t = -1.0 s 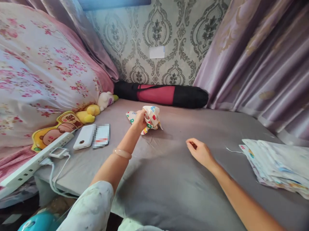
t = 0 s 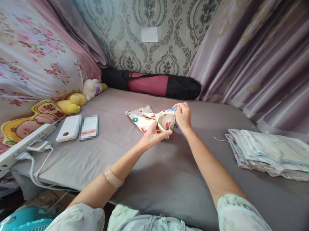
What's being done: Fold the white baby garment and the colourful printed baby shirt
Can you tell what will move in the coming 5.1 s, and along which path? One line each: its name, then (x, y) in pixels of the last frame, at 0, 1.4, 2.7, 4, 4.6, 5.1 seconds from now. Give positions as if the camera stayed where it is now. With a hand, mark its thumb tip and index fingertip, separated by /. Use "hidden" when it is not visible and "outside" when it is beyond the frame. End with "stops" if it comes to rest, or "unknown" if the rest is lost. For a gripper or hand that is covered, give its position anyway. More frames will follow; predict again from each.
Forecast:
colourful printed baby shirt: (154, 119) (162, 129) (177, 103) (174, 81) (173, 91) (177, 85)
left hand: (172, 131)/(166, 124) (160, 124)/(158, 118) (143, 52)/(141, 51) (155, 47)/(155, 52) (151, 51)/(155, 50) (149, 41)/(154, 41)
right hand: (180, 109)/(173, 110) (178, 125)/(174, 126) (221, 47)/(220, 51) (217, 50)/(210, 57) (215, 58)/(209, 61) (227, 48)/(219, 51)

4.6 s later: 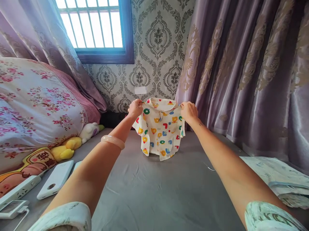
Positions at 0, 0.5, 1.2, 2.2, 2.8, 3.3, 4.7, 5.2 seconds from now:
colourful printed baby shirt: (160, 128) (162, 124) (165, 124) (163, 164) (162, 170) (161, 173) (160, 177) (161, 173)
left hand: (141, 104)/(144, 102) (139, 100)/(142, 100) (140, 97)/(143, 97) (131, 100)/(133, 103) (144, 132)/(144, 132) (143, 138)/(145, 137) (150, 138)/(148, 139) (132, 142)/(129, 144)
right hand: (182, 106)/(180, 107) (186, 102)/(183, 103) (189, 98)/(187, 97) (190, 104)/(188, 107) (178, 134)/(177, 135) (173, 138)/(171, 139) (166, 139)/(167, 140) unknown

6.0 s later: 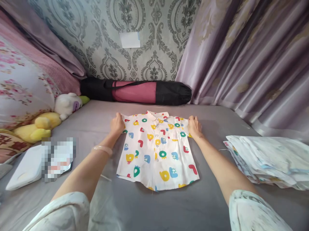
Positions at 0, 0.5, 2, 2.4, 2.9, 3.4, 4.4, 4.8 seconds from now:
left hand: (121, 117)/(122, 117) (131, 118)/(131, 115) (125, 149)/(120, 153) (125, 159)/(117, 165) (121, 157)/(115, 156) (156, 146)/(153, 136) (147, 120)/(147, 116) (146, 130)/(143, 123)
right hand: (190, 121)/(189, 120) (183, 120)/(182, 116) (189, 150)/(191, 155) (188, 163)/(195, 172) (192, 162)/(196, 166) (161, 152)/(163, 140) (167, 119)/(168, 117) (168, 130)/(169, 124)

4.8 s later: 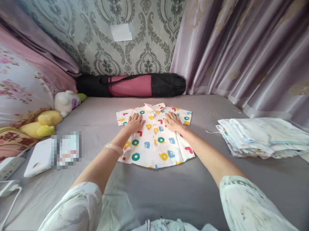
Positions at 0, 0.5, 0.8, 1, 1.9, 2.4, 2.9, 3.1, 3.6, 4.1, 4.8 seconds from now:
colourful printed baby shirt: (155, 136) (154, 136) (156, 137) (156, 137) (159, 134) (155, 134) (158, 136) (157, 137) (154, 138) (154, 139) (148, 135)
left hand: (144, 120)/(142, 115) (136, 143)/(137, 133) (134, 140)/(136, 137) (155, 126)/(154, 126) unknown
right hand: (165, 119)/(166, 114) (169, 151)/(166, 139) (175, 160)/(170, 151) (184, 138)/(182, 141) (186, 139)/(187, 141) (186, 143)/(184, 142) (182, 146)/(177, 140) (179, 148)/(173, 142) (175, 151)/(167, 147) (176, 138)/(171, 133) (158, 116)/(159, 110)

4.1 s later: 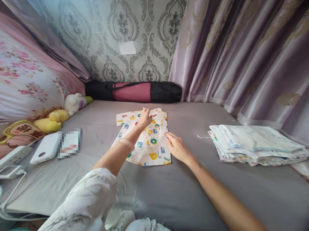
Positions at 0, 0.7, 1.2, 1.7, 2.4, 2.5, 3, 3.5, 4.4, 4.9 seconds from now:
left hand: (152, 117)/(153, 111) (163, 148)/(162, 137) (142, 133)/(139, 125) (139, 133)/(136, 127) (139, 135)/(137, 129) stops
right hand: (167, 138)/(163, 134) (154, 119)/(155, 114) (154, 119)/(156, 115) (153, 113)/(157, 110) (146, 118)/(148, 113) unknown

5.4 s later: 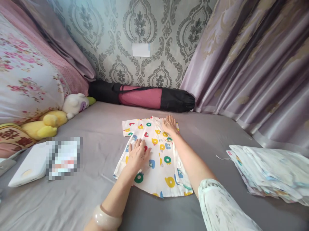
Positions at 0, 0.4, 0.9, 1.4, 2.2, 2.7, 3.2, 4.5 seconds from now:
colourful printed baby shirt: (154, 155) (155, 156) (155, 156) (152, 155) (152, 156) (160, 155) (161, 157) (162, 157)
left hand: (147, 149)/(145, 142) (135, 146)/(131, 141) (127, 147)/(124, 149) (127, 148)/(123, 154) (129, 151)/(127, 153) (146, 153)/(143, 155) (145, 149)/(147, 150) (152, 157)/(150, 147)
right hand: (162, 119)/(167, 117) (164, 122)/(167, 119) (161, 124)/(165, 121) (124, 128)/(127, 128) (140, 121)/(139, 123) (159, 124)/(160, 126) unknown

